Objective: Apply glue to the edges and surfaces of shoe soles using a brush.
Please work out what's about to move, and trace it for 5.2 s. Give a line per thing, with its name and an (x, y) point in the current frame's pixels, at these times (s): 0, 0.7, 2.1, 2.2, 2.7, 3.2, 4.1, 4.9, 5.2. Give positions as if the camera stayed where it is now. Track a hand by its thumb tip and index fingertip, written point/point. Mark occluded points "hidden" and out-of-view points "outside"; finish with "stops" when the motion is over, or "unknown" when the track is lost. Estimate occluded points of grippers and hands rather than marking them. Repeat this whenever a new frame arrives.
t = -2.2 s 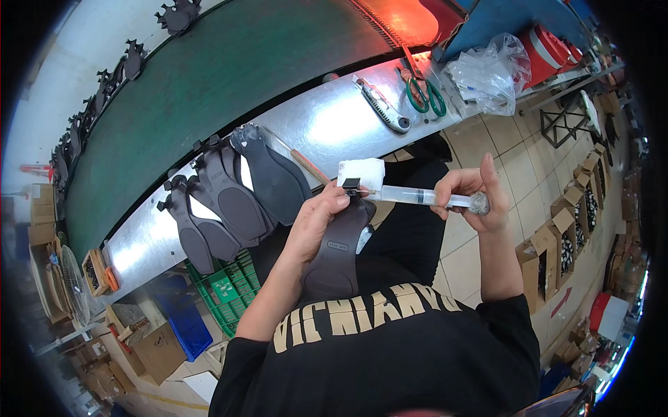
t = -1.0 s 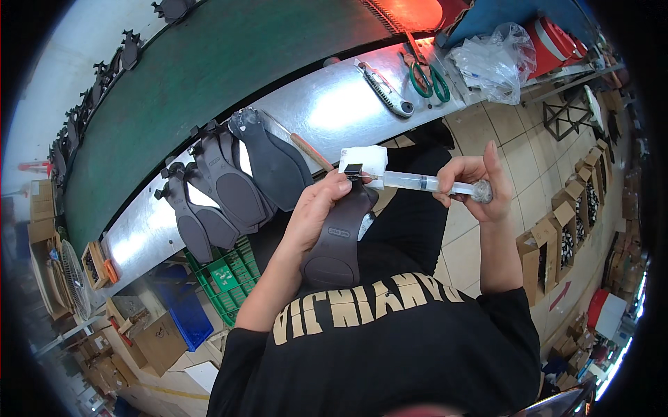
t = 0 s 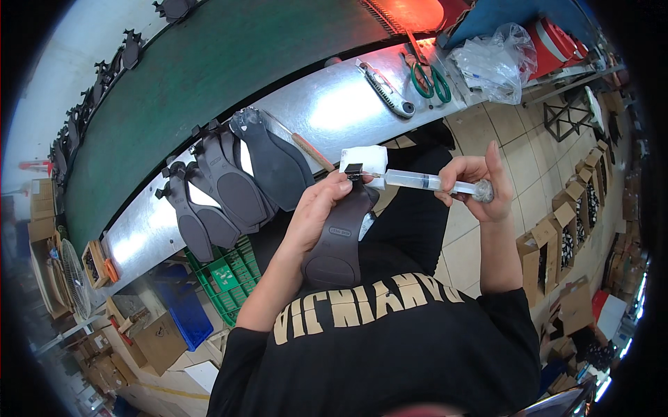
dark brown heeled shoe sole: (339, 235) (343, 236) (356, 237) (357, 237) (349, 233) (347, 234) (311, 202) (296, 197) (328, 210)
clear plastic glue syringe: (429, 182) (431, 185) (429, 184) (431, 185) (450, 168) (417, 179) (336, 155) (360, 155) (397, 160)
white foam block: (364, 162) (365, 161) (358, 157) (359, 157) (353, 156) (338, 157) (281, 119) (309, 108) (363, 98)
left hand: (346, 182)/(364, 177) (346, 186)/(362, 178) (357, 187)/(363, 176) (358, 187)/(364, 176) (352, 188)/(364, 176) (341, 187)/(349, 173) (286, 136)/(296, 127) (298, 132)/(311, 126) (314, 144)/(326, 145)
right hand: (499, 140)/(450, 188) (500, 139)/(452, 191) (500, 140)/(449, 189) (501, 139)/(453, 189) (512, 135)/(481, 179) (479, 145)/(428, 186) (356, 175)/(336, 134) (325, 126)/(311, 114) (363, 112)/(364, 101)

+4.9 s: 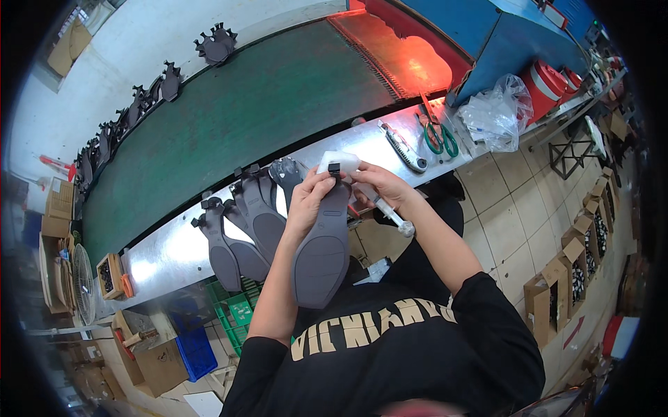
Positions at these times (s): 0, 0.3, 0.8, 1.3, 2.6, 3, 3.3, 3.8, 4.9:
dark brown heeled shoe sole: (326, 238) (352, 251) (392, 263) (386, 260) (308, 259) (334, 266) (357, 263) (330, 263) (344, 264)
clear plastic glue syringe: (380, 204) (411, 208) (426, 244) (437, 241) (432, 253) (421, 252) (403, 220) (381, 185) hidden
white foam block: (339, 163) (384, 155) (380, 192) (370, 192) (381, 199) (363, 195) (366, 198) (345, 143) (348, 135)
left hand: (330, 182)/(340, 178) (342, 194)/(352, 195) (342, 206)/(357, 214) (328, 200)/(343, 207) (322, 198)/(345, 204) (325, 207)/(328, 203) (319, 201)/(346, 202) (293, 192)/(324, 184) (310, 197)/(338, 188)
right hand: (352, 179)/(339, 168) (384, 167)/(384, 158) (380, 206)/(379, 184) (381, 200)/(377, 182) (383, 213)/(383, 194) (364, 205)/(366, 186) (369, 209)/(370, 188) (344, 151)/(351, 137) (355, 188)/(348, 159)

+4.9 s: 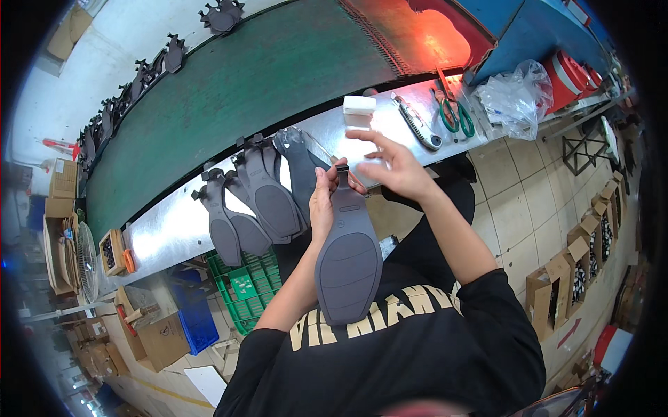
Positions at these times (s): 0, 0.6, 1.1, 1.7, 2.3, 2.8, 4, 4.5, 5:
dark brown heeled shoe sole: (349, 242) (358, 252) (358, 253) (359, 252) (369, 252) (372, 256) (338, 263) (333, 257) (310, 266)
left hand: (315, 169)/(346, 161) (322, 171)/(352, 170) (327, 170)/(355, 176) (332, 170)/(363, 179) (324, 169)/(359, 176) (328, 170)/(365, 180) (349, 227)/(351, 169) (311, 241)/(326, 159) (272, 244)/(318, 176)
right hand: (364, 161)/(358, 130) (353, 185)/(343, 166) (356, 186)/(349, 171) (357, 184)/(350, 175) (410, 149)/(368, 134) (397, 200)/(356, 149) (365, 154)/(371, 124) (341, 118)/(342, 83) (346, 110)/(341, 102)

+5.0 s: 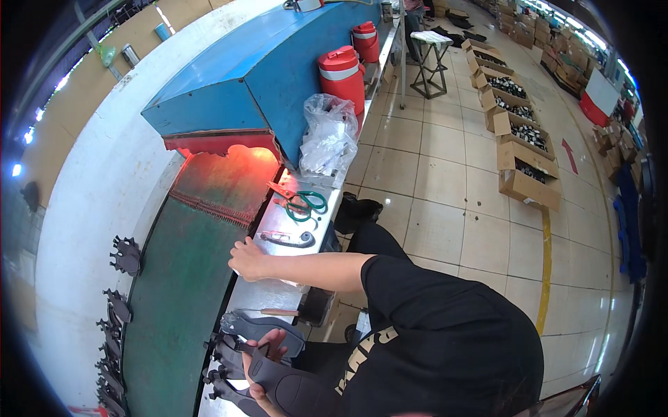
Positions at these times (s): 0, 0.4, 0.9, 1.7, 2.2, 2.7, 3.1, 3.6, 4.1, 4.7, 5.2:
dark brown heeled shoe sole: (290, 386) (271, 394) (264, 379) (265, 388) (238, 388) (225, 403) outside (291, 391) (355, 367) (322, 344) (304, 347)
left hand: (251, 390)/(251, 335) (232, 387)/(230, 346) (225, 388)/(218, 355) (237, 382)/(233, 343) (237, 401)/(229, 357) (224, 407)/(221, 389) outside/(230, 386) (263, 400)/(247, 368) (351, 373)/(327, 331) (330, 334)/(303, 309) (312, 341)/(289, 322)
right hand: (247, 271)/(240, 268) (245, 274)/(237, 265) (243, 259)/(211, 210) (447, 92)/(461, 72) (475, 71)/(477, 68) (511, 51)/(523, 42) (528, 42)/(530, 28) (555, 27)/(539, 14) (362, 284)/(344, 239) (330, 287)/(312, 265) (306, 317)/(266, 289)

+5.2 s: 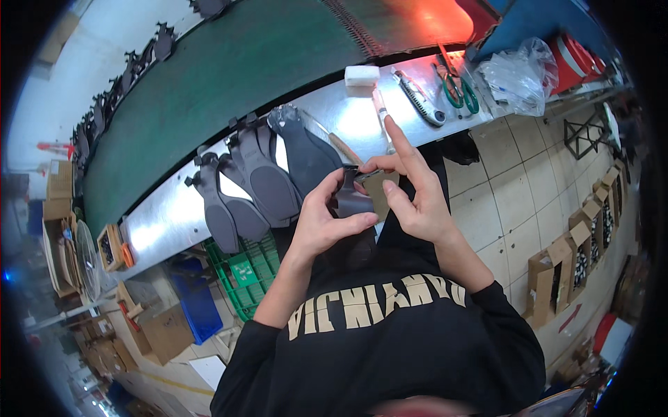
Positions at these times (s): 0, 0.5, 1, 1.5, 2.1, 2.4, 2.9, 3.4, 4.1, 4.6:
dark brown heeled shoe sole: (353, 214) (360, 204) (358, 204) (350, 217) (348, 207) (359, 211) (354, 212) (363, 213) (367, 192) (357, 205)
left hand: (374, 217)/(359, 173) (381, 215)/(363, 174) (380, 215)/(365, 178) (370, 214)/(364, 180) (364, 223)/(362, 164) (373, 228)/(369, 162) (364, 224)/(358, 183) (363, 202)/(352, 154) (383, 202)/(357, 145) (376, 203)/(357, 149)
right hand: (392, 188)/(391, 121) (388, 185)/(381, 120) (387, 183)/(381, 121) (384, 188)/(354, 153) (399, 176)/(427, 102) (356, 189)/(390, 100) (344, 180)/(368, 108) (379, 169)/(401, 109) (427, 194)/(389, 146) (400, 192)/(403, 124)

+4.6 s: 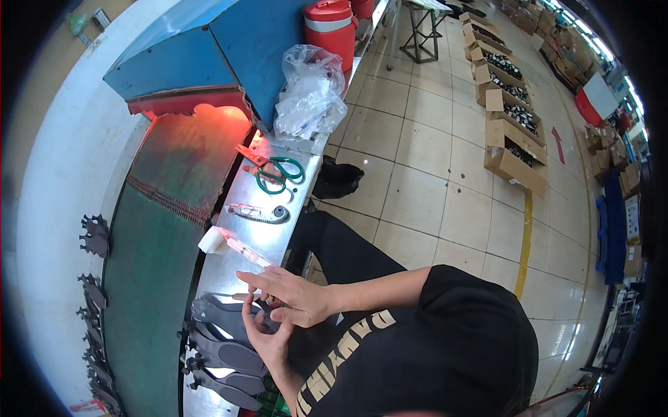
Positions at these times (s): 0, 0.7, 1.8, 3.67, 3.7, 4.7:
dark brown heeled shoe sole: (284, 328) (280, 319) (280, 323) (292, 340) (293, 342) (298, 337)
left hand: (291, 319)/(252, 294) (292, 318)/(258, 299) (294, 321)/(260, 305) (286, 324)/(244, 295) stops
right hand: (276, 320)/(242, 273) (279, 285)/(254, 239) (293, 306)/(253, 251) (266, 293)/(246, 272) (266, 285)/(247, 263) (286, 306)/(280, 301)

